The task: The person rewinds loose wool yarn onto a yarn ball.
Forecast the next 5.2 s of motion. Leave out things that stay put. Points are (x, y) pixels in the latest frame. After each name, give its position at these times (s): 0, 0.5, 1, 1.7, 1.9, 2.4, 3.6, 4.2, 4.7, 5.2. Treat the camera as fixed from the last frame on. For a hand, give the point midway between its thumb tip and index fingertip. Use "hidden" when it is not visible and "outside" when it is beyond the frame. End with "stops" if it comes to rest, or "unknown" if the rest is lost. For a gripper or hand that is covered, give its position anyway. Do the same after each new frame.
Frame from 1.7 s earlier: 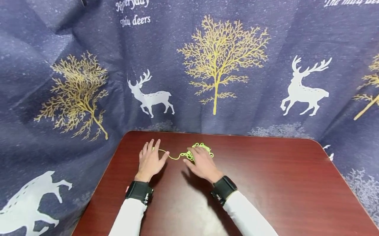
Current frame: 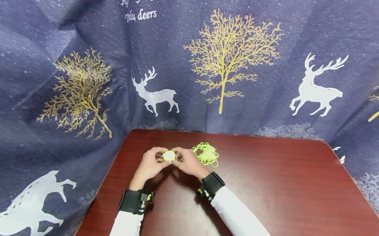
small yellow-green yarn ball: (169, 156) (197, 159) (231, 170) (242, 173) (239, 173) (236, 176) (235, 177) (211, 164) (228, 198) (230, 176)
left hand: (168, 157) (194, 160) (225, 171) (234, 171) (232, 171) (230, 174) (230, 175) (210, 165) (226, 198) (223, 176)
right hand: (170, 157) (196, 162) (227, 173) (239, 175) (237, 175) (235, 174) (232, 169) (247, 172) (248, 150) (232, 159)

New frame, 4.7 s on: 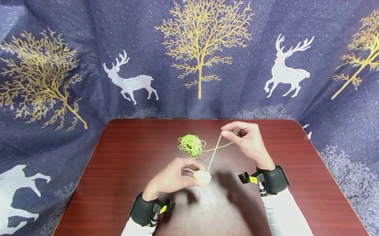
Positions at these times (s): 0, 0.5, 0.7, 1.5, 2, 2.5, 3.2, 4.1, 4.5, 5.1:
small yellow-green yarn ball: (202, 178) (199, 157) (190, 140) (183, 137) (194, 161) (204, 177) (187, 147) (194, 147) (200, 164) (195, 128)
tangle of loose yellow-green yarn: (191, 145) (191, 143) (195, 150) (194, 147) (193, 147) (192, 147) (195, 149) (199, 151) (193, 146) (196, 148)
left hand: (202, 178) (196, 158) (186, 142) (183, 138) (195, 163) (203, 179) (182, 148) (193, 152) (199, 165) (191, 129)
right hand: (222, 132) (208, 142) (203, 151) (206, 167) (217, 148) (211, 138) (199, 156) (212, 149) (214, 133) (199, 142)

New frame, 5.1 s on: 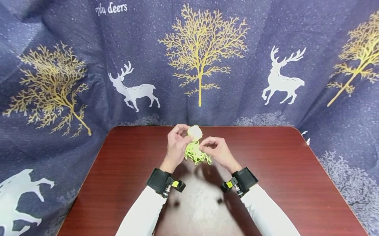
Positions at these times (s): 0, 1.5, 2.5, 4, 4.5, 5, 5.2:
small yellow-green yarn ball: (195, 133) (195, 134) (196, 148) (197, 138) (198, 146) (190, 131) (190, 135)
left hand: (191, 134) (191, 133) (195, 146) (195, 138) (196, 146) (186, 130) (189, 133)
right hand: (199, 147) (199, 138) (201, 132) (201, 135) (202, 132) (194, 145) (195, 147)

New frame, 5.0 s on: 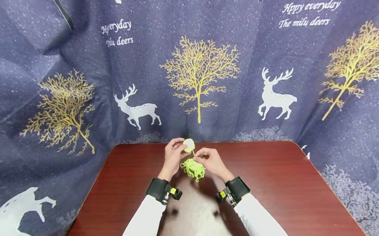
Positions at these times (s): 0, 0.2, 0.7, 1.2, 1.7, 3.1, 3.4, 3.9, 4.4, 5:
small yellow-green yarn ball: (189, 145) (190, 149) (196, 165) (196, 158) (187, 142) (193, 167) (187, 145) (181, 144) (193, 169) (194, 159)
tangle of loose yellow-green yarn: (193, 168) (194, 170) (201, 173) (202, 173) (204, 175) (210, 178) stops
left hand: (186, 144) (188, 148) (195, 164) (193, 156) (182, 142) (192, 165) (182, 145) (179, 144) (192, 168) (191, 158)
right hand: (194, 159) (194, 160) (200, 153) (199, 153) (197, 159) (204, 151) (200, 160) (198, 166) (206, 151) (206, 154)

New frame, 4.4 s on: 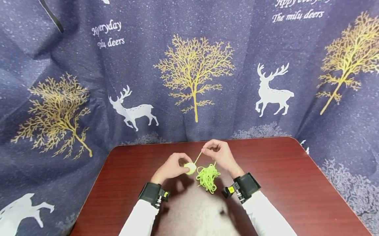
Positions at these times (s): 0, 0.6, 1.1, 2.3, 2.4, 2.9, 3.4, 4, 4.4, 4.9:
small yellow-green yarn ball: (190, 168) (190, 159) (188, 144) (193, 168) (191, 164) (184, 146) (184, 148) (189, 150) (186, 149) (187, 153)
left hand: (190, 167) (188, 158) (185, 144) (190, 167) (188, 162) (180, 146) (181, 145) (188, 147) (185, 146) (187, 152)
right hand: (202, 150) (203, 153) (195, 163) (202, 151) (201, 154) (195, 164) (198, 165) (192, 159) (197, 154) (199, 154)

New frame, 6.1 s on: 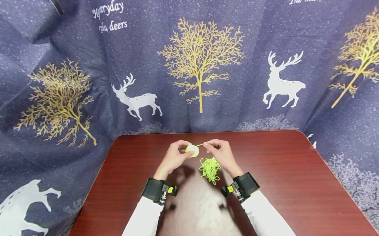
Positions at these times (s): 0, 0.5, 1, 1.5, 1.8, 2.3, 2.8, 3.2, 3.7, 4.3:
small yellow-green yarn ball: (192, 151) (188, 144) (185, 140) (185, 141) (178, 138) (190, 145) (182, 139) (162, 131) (189, 145) (188, 140)
left hand: (192, 150) (186, 143) (182, 138) (183, 138) (176, 136) (189, 142) (181, 136) (160, 128) (187, 141) (187, 137)
right hand: (203, 145) (205, 150) (205, 152) (205, 152) (215, 148) (196, 148) (200, 161) (220, 163) (207, 151) (198, 150)

